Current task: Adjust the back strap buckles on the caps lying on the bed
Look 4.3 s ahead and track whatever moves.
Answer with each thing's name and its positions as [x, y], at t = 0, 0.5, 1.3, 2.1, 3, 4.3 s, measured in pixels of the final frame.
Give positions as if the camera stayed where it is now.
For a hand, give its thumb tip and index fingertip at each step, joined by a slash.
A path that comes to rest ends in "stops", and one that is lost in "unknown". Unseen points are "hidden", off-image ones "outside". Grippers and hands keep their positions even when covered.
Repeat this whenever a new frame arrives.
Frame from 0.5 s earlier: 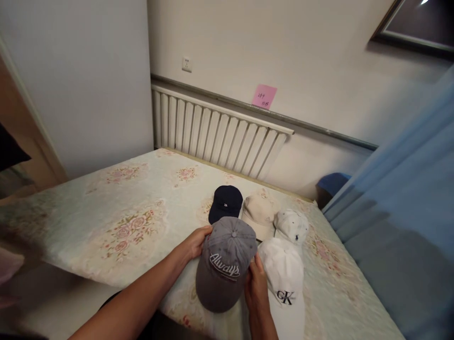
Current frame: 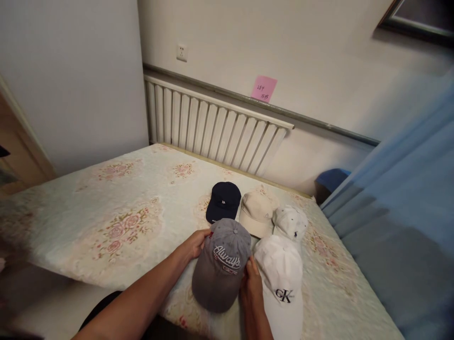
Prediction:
left hand: [217, 232]/[220, 234] [204, 243]/[205, 246] [184, 283]/[188, 277] [183, 298]/[188, 294] [183, 299]/[189, 296] [220, 288]/[220, 266]

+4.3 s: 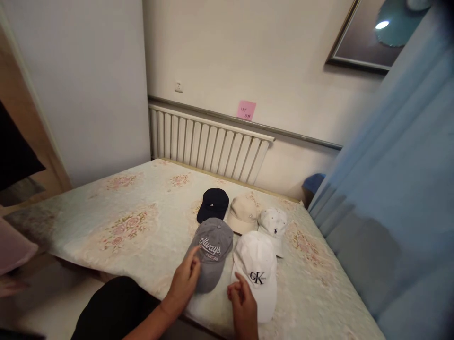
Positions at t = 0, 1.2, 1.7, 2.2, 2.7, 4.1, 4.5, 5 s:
gray "Always" cap: [211, 251] [211, 251] [211, 251] [211, 251] [211, 251] [211, 251] [211, 251] [201, 260]
left hand: [198, 263]/[200, 249] [215, 265]/[217, 234] [214, 264]/[218, 234] [213, 264]/[217, 235] [212, 264]/[216, 234] [208, 266]/[214, 236] [205, 256]/[206, 238] [189, 229]/[200, 241]
right hand: [234, 287]/[235, 274] [254, 277]/[260, 250] [253, 277]/[259, 250] [252, 277]/[257, 250] [251, 274]/[255, 249] [240, 275]/[247, 249] [232, 276]/[234, 261] [211, 280]/[211, 271]

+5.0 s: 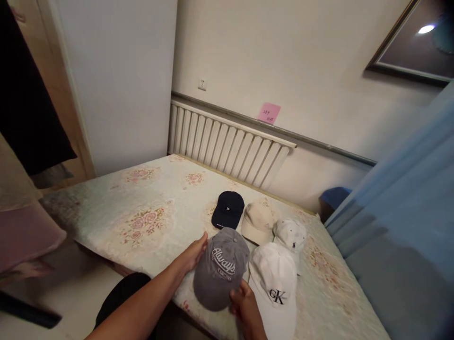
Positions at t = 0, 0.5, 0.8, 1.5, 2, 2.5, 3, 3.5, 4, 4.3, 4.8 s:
gray "Always" cap: [221, 267] [226, 293] [218, 320] [205, 325] [178, 284] [179, 243] [181, 234] [182, 225] stops
white CK cap: [274, 285] [274, 285] [274, 285] [274, 285] [274, 285] [274, 285] [274, 285] [274, 285] [265, 284] [258, 290] [248, 314]
left hand: [210, 233]/[219, 246] [217, 259]/[227, 252] [213, 293]/[224, 281] [213, 271]/[215, 271] [191, 220]/[190, 221] [172, 198]/[180, 203] [179, 214]/[183, 208] [166, 221]/[165, 214] [214, 285]/[216, 285] [222, 277]/[224, 289] [226, 275]/[235, 272]
right hand: [231, 292]/[230, 280] [251, 312]/[241, 299] [253, 298]/[247, 288] [240, 300]/[240, 293] [225, 286]/[213, 270] [196, 237]/[199, 229] [202, 221]/[204, 217] [259, 289]/[257, 289] [283, 306]/[283, 300] [283, 313]/[278, 294] [272, 333]/[265, 308]

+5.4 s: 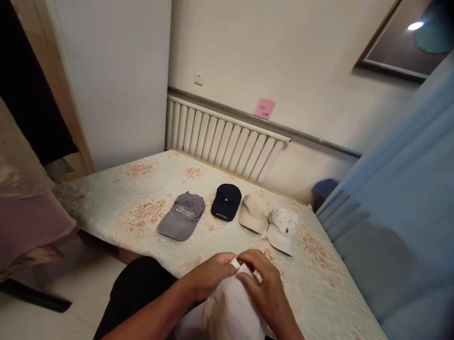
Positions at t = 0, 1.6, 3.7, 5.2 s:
white CK cap: [233, 308] [200, 264] [178, 235] [178, 235]
navy cap: [226, 202] [226, 202] [228, 271] [225, 298]
left hand: [241, 273]/[247, 271] [203, 211]/[204, 213] [221, 227]/[222, 232] [233, 257]/[234, 258]
right hand: [242, 272]/[238, 260] [215, 270]/[211, 261] [259, 242]/[259, 242] [241, 259]/[236, 250]

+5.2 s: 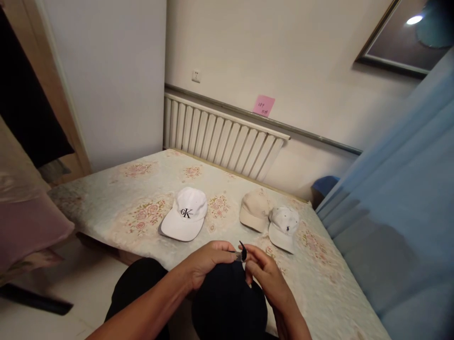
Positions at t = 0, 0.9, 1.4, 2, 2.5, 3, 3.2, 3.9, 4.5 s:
navy cap: [229, 300] [204, 249] [192, 194] [186, 210] stops
beige cap: [255, 211] [255, 211] [255, 211] hidden hidden [240, 252] [251, 262] [263, 307] [257, 314]
left hand: [237, 259]/[238, 259] [199, 202]/[202, 204] [180, 190]/[183, 193] [172, 211]/[172, 209] [205, 213]/[213, 219] [228, 237]/[232, 232] [242, 251]/[244, 246] [255, 275]/[257, 271] [253, 279]/[253, 273]
right hand: [245, 261]/[239, 251] [227, 258]/[225, 251] [209, 196]/[210, 193] unknown

